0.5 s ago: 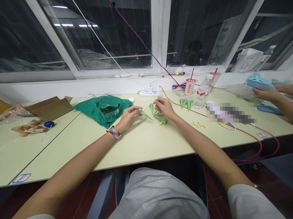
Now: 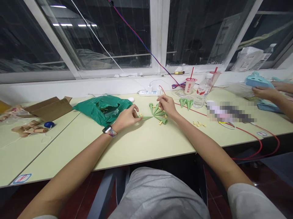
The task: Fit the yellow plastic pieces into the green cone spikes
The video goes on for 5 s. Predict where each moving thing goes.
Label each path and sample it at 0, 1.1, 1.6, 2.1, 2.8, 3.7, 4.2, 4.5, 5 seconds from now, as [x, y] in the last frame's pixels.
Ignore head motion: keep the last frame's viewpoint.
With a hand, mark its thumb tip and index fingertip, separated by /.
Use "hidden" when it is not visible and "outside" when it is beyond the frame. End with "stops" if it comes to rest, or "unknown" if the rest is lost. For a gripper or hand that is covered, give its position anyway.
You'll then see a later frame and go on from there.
green cone spike with yellow piece: [146, 117] [145, 124] [149, 124] [150, 124] [153, 124] stops
green cone spike: [189, 104] [189, 104] [189, 104] [189, 104] hidden hidden hidden [181, 101] [158, 100]
left hand: [142, 118]/[139, 113] [146, 127]/[152, 122] [152, 127]/[153, 124] [152, 126]/[152, 122] [154, 127]/[154, 124] [155, 127]/[154, 123] [155, 127]/[154, 123] [155, 126]/[154, 123] [148, 114]/[148, 112]
right hand: [158, 99]/[158, 101] [158, 101]/[157, 103] [156, 101]/[156, 104] [157, 102]/[156, 104] [179, 102]/[181, 97] [185, 103]/[189, 99] [185, 102]/[188, 97] [183, 101]/[187, 95] [158, 104]/[156, 92]

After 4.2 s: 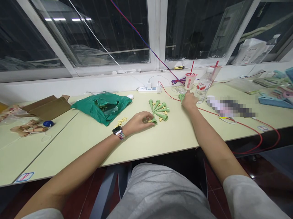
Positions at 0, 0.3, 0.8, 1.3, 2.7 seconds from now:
green cone spike: hidden [180, 97] [157, 96] [144, 107] [120, 99]
left hand: [155, 124]/[154, 119] [155, 123]/[154, 119] [147, 110]/[147, 108] [142, 106]/[142, 102] [122, 95]/[121, 94]
right hand: [185, 98]/[188, 93] [183, 97]/[187, 91] [157, 100]/[155, 88] [145, 112]/[139, 101] [188, 114]/[188, 117]

